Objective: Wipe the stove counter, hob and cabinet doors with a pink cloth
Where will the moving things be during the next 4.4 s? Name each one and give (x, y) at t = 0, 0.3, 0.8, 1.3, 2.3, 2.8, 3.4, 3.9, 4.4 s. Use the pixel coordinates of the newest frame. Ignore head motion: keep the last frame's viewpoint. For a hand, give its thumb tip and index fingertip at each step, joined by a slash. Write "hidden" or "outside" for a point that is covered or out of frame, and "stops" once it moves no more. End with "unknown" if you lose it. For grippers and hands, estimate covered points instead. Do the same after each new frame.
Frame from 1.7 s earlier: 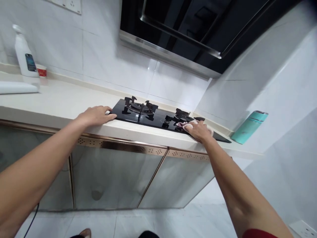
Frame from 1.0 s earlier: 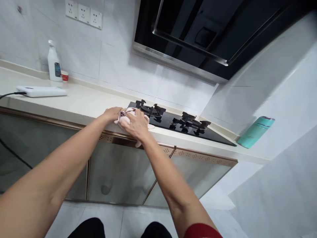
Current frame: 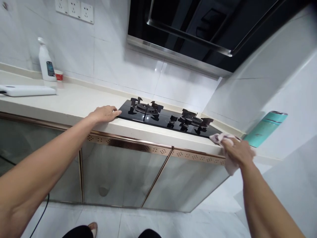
pink cloth: (177, 131) (165, 129) (155, 130) (146, 130) (128, 129) (188, 139) (241, 148) (146, 133) (127, 132)
left hand: (121, 111)/(116, 112) (120, 111)/(116, 112) (118, 111)/(115, 113) (120, 112)/(115, 112) (118, 111)/(114, 114) (119, 111)/(113, 112) (119, 112)/(113, 113) (120, 112)/(115, 115) (116, 105)/(117, 108)

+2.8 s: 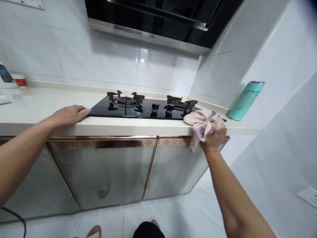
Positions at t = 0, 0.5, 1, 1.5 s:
pink cloth: (171, 127) (224, 126) (125, 129) (100, 132)
left hand: (91, 110)/(88, 112) (92, 111)/(88, 114) (92, 111)/(90, 115) (82, 105)/(88, 107)

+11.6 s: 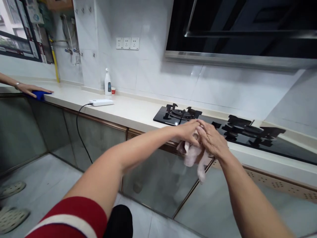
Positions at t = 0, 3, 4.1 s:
pink cloth: (194, 152) (242, 149) (199, 162)
left hand: (199, 144)/(202, 124) (173, 118)/(170, 119) (169, 115)/(164, 121)
right hand: (199, 127)/(197, 121) (234, 130)/(238, 130) (189, 160)/(191, 159)

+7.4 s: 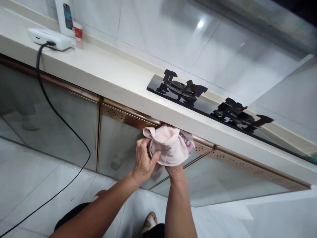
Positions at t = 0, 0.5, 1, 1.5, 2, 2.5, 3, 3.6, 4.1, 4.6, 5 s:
pink cloth: (168, 146) (177, 162) (160, 159) (200, 155) (182, 140) (187, 144) (176, 141) (192, 146) (115, 120) (159, 136) (177, 144)
left hand: (159, 151)/(150, 138) (173, 167)/(175, 162) (166, 144)/(164, 139) (179, 160)/(178, 145) (159, 142)/(161, 136) (174, 168)/(188, 155) (182, 169)/(187, 149) (187, 159)/(201, 157) (115, 128)/(118, 121) (159, 147)/(167, 140) (171, 152)/(180, 146)

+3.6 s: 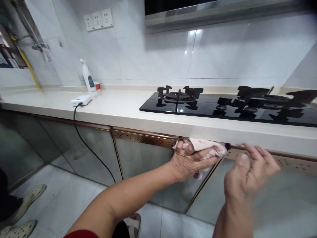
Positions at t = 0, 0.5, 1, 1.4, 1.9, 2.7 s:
pink cloth: (203, 151) (125, 140) (165, 147) (185, 152) (114, 137) (173, 159)
left hand: (202, 166)/(217, 162) (126, 147)/(128, 141) (169, 158)/(173, 149) (180, 161)/(188, 153) (117, 143)/(114, 134) (169, 169)/(174, 163)
right hand: (246, 158)/(250, 145) (214, 153)/(241, 146) (215, 154)/(244, 147) (214, 154)/(243, 147) (213, 153)/(239, 146) (215, 154)/(244, 147)

